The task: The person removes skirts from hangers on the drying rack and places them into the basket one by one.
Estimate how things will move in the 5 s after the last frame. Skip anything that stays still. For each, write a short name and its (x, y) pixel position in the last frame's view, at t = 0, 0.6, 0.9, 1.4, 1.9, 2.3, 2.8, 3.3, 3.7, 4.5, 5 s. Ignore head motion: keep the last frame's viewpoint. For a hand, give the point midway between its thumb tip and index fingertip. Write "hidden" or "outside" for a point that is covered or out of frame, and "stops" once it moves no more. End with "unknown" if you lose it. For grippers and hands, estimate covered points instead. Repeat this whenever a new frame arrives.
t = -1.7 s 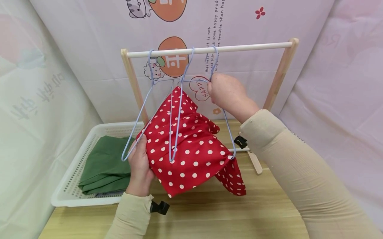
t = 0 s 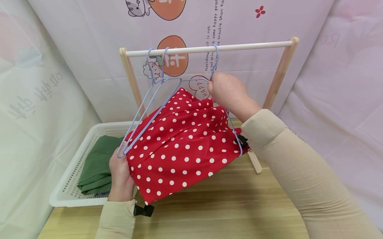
red polka-dot skirt: (183, 146) (181, 146) (181, 146) (178, 147) (177, 148) (176, 149) (174, 150) (172, 152) (167, 157) (147, 179) (145, 185)
left hand: (131, 140) (126, 140) (125, 141) (123, 143) (122, 144) (121, 144) (118, 145) (114, 146) (106, 145) (98, 140) (100, 141)

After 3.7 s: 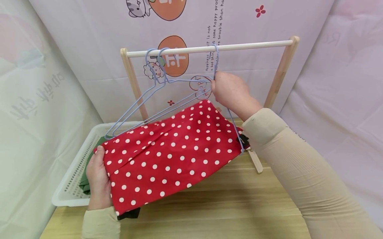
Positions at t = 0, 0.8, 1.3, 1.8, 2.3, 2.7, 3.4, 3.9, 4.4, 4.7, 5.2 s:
red polka-dot skirt: (168, 157) (148, 178) (146, 185) (146, 193) (140, 196) (136, 197) (126, 202) (109, 203) (92, 201) (92, 204) (103, 197)
light blue wire hanger: (229, 113) (223, 112) (221, 112) (216, 111) (210, 113) (217, 113) (210, 111) (201, 109) stops
left hand: (107, 145) (100, 140) (101, 141) (106, 142) (107, 145) (109, 147) (107, 149) (100, 150) (92, 141) (95, 145) (86, 136)
right hand: (215, 83) (217, 82) (217, 85) (211, 87) (207, 91) (212, 85) (214, 86) (210, 90) (208, 92) stops

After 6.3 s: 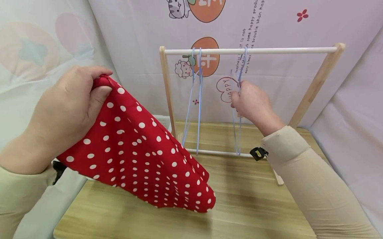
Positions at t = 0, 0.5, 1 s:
red polka-dot skirt: (136, 153) (114, 157) (83, 170)
left hand: (111, 81) (106, 84) (75, 92)

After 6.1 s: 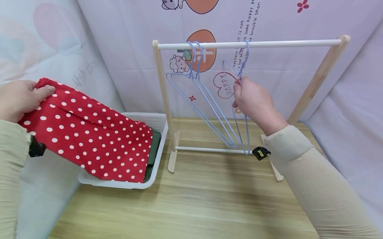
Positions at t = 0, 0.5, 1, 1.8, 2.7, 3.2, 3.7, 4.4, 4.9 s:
red polka-dot skirt: (96, 134) (105, 136) (118, 140) (131, 145) (140, 152) stops
left hand: (50, 92) (58, 96) (97, 96) (132, 109) (145, 137) (143, 138) (149, 143) (150, 144) (157, 143)

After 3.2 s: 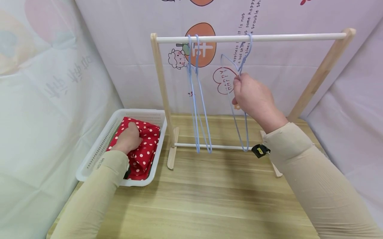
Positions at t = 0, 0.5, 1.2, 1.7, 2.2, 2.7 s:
left hand: (142, 135) (148, 140) (149, 141) (156, 139) (156, 140) (154, 132)

